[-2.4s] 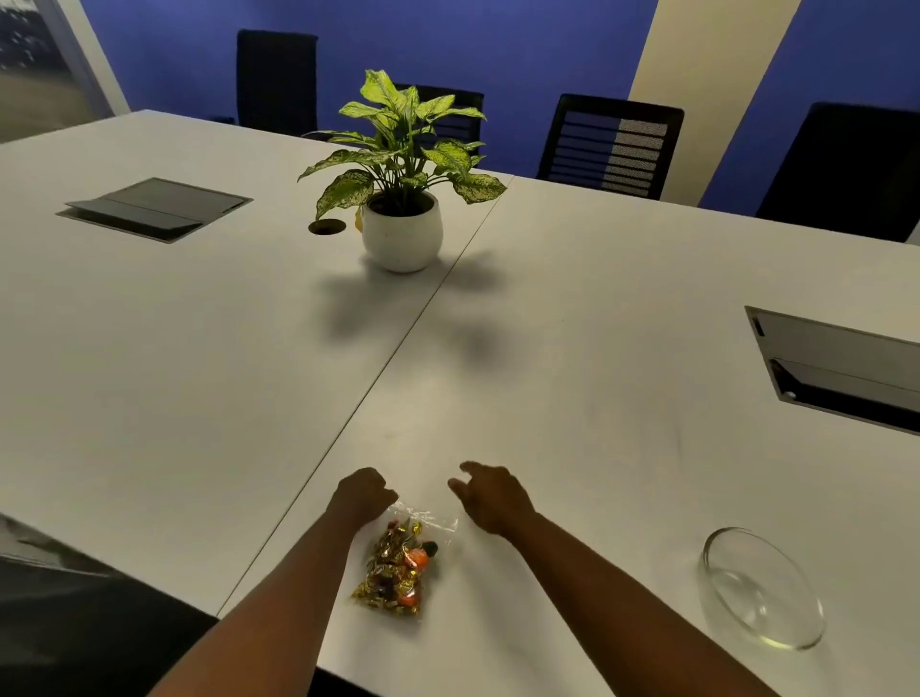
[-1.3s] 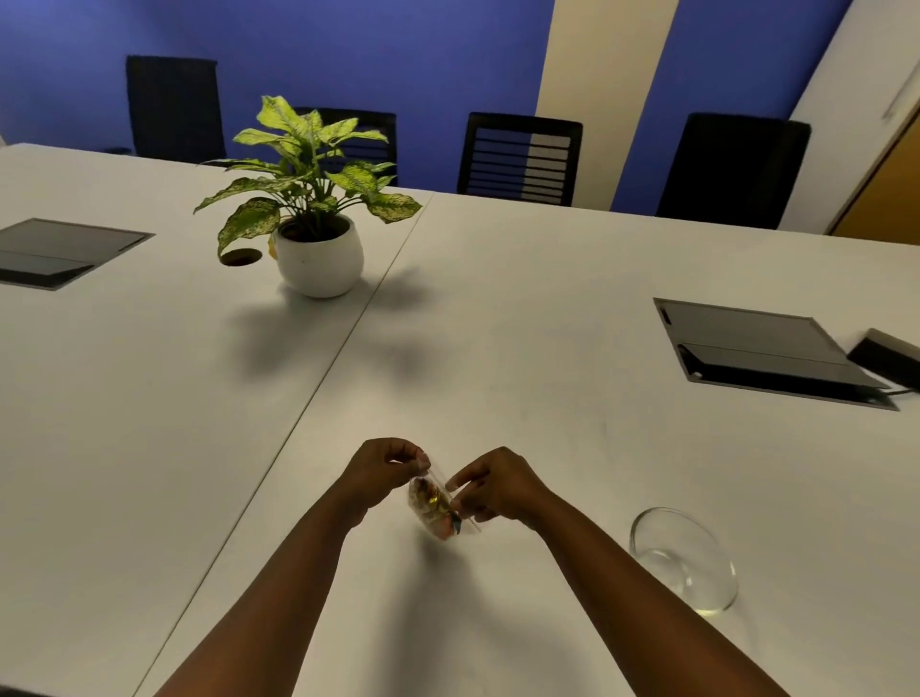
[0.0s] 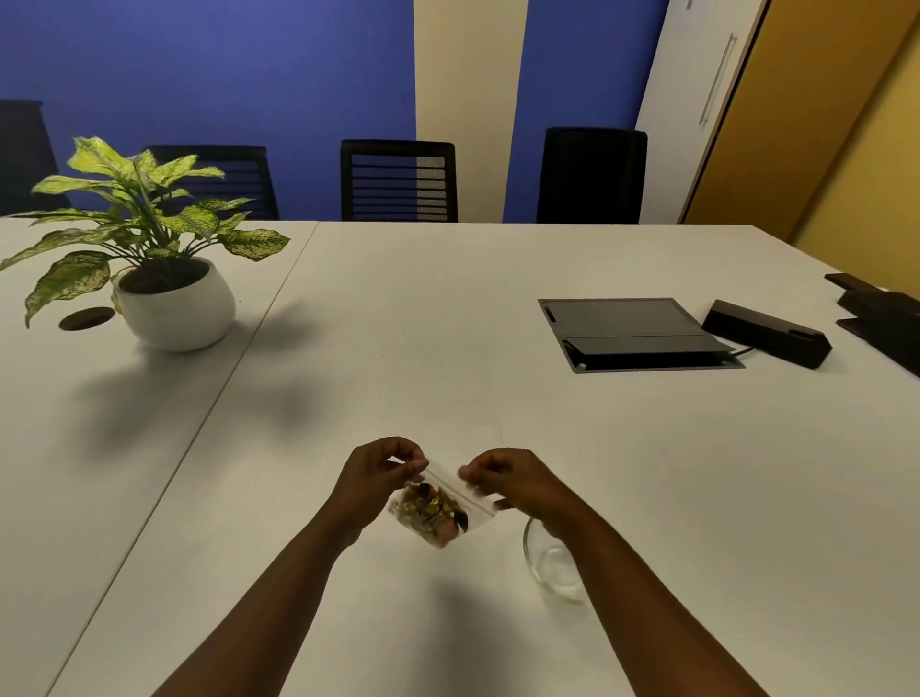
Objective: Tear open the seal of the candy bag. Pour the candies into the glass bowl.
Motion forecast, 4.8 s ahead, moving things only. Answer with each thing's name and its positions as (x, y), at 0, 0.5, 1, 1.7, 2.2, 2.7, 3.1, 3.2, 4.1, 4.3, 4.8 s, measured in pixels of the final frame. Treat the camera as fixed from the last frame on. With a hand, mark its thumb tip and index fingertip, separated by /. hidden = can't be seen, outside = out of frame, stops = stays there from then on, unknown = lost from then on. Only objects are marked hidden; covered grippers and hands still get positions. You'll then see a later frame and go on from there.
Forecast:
clear plastic zip bag: (437, 504) (426, 486) (400, 474) (409, 471) (417, 474) (442, 489) (443, 493) (446, 490) (450, 475) (448, 469) (482, 480)
glass bowl: (555, 560) (558, 560) (472, 559) stops
bunch of gold and orange wrapped candies: (430, 513) (419, 494) (393, 482) (404, 478) (411, 479) (440, 498) (441, 504) (446, 501) (448, 485) (447, 479) (492, 482)
left hand: (424, 464)/(425, 467) (416, 454)/(417, 456) (395, 435)/(394, 436) (403, 429)/(403, 431) (408, 434)/(407, 434) (420, 425)/(401, 467) (431, 451)/(442, 478) (431, 454)/(435, 481) (430, 452)/(413, 470) (430, 439)/(430, 457) (454, 461)/(447, 469)
right hand: (454, 478)/(462, 484) (571, 532)/(558, 535) (483, 484)/(490, 481) (426, 455)/(428, 451) (428, 465)/(432, 449) (418, 471)/(430, 454) (423, 468)/(431, 462) (427, 461)/(433, 464) (478, 438)/(491, 460) (476, 424)/(472, 455) (497, 462)/(485, 455)

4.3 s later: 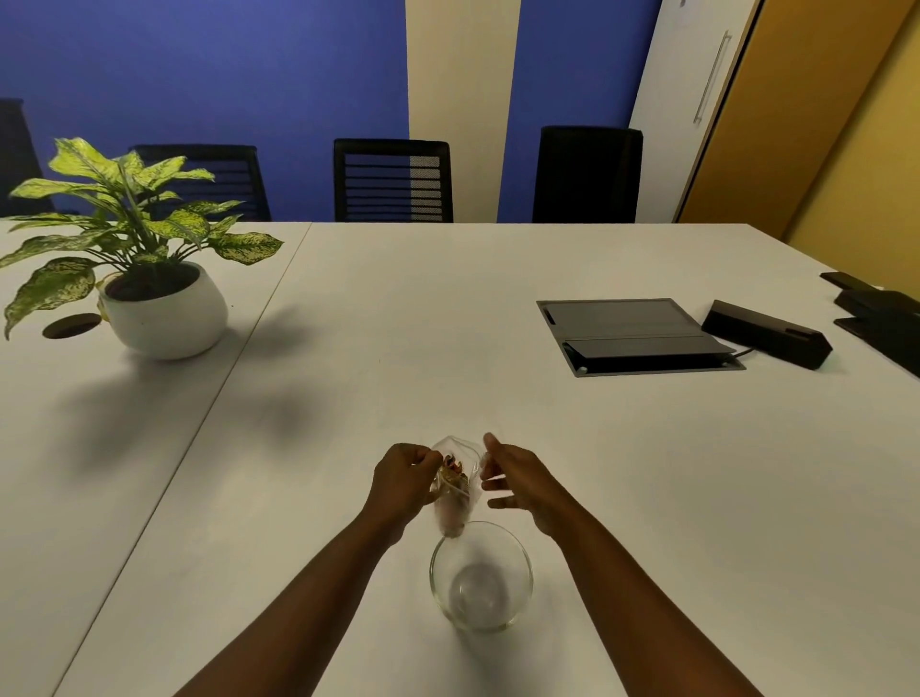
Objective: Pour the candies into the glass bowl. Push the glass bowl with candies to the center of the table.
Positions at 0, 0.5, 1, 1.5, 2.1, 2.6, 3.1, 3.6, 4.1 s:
clear plastic zip bag: (454, 486) (489, 495) (494, 533) (483, 536) (486, 530) (473, 492) (376, 528) (381, 568) (373, 551)
glass bowl: (482, 576) (482, 576) (482, 576) (482, 576) (482, 576) (482, 576) (480, 578) (479, 579) (469, 528)
bunch of gold and orange wrapped candies: (453, 496) (499, 497) (498, 537) (481, 568) (477, 580) (478, 585) (477, 580) (477, 582) (466, 531)
left hand: (435, 453)/(435, 474) (460, 476)/(453, 486) (454, 540)/(474, 519) (461, 545)/(470, 513) (465, 536)/(472, 510) (454, 511)/(464, 515) (363, 542)/(373, 547) (347, 545)/(333, 533) (431, 505)/(443, 508)
right hand: (482, 437)/(478, 469) (504, 475)/(490, 467) (499, 512)/(498, 480) (487, 525)/(477, 501) (484, 501)/(469, 484) (465, 467)/(463, 426) (494, 533)/(502, 530) (510, 546)/(504, 549) (508, 507)/(493, 506)

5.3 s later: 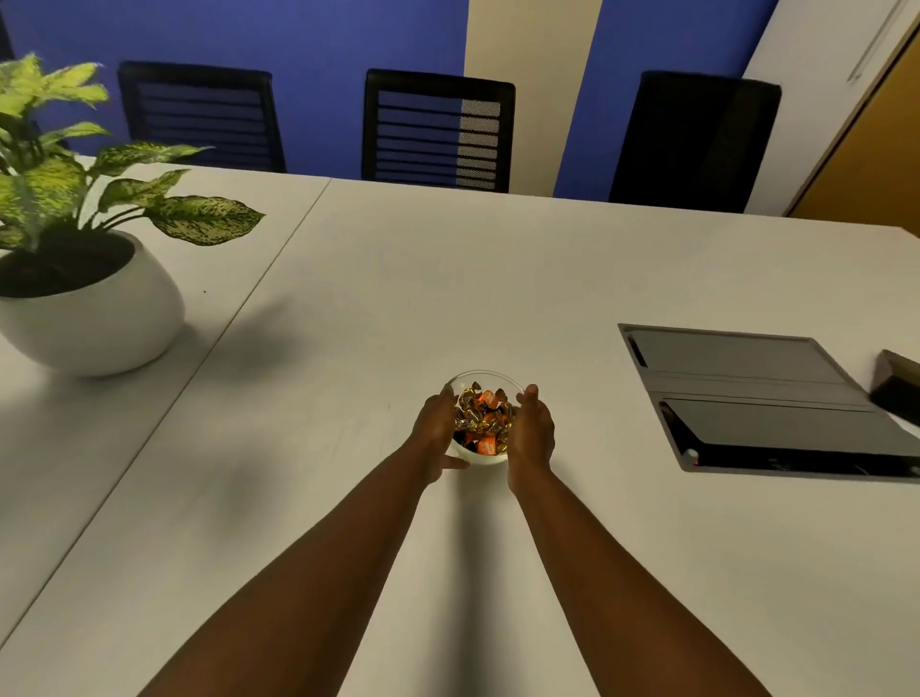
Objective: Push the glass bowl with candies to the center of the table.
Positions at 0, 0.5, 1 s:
glass bowl: (483, 417) (462, 392) (463, 373)
bunch of gold and orange wrapped candies: (483, 420) (464, 393) (464, 373)
left hand: (445, 388)/(457, 398) (437, 371)/(435, 380) (439, 361)/(447, 363)
right hand: (536, 387)/(520, 396) (506, 368)/(496, 377) (500, 362)/(502, 373)

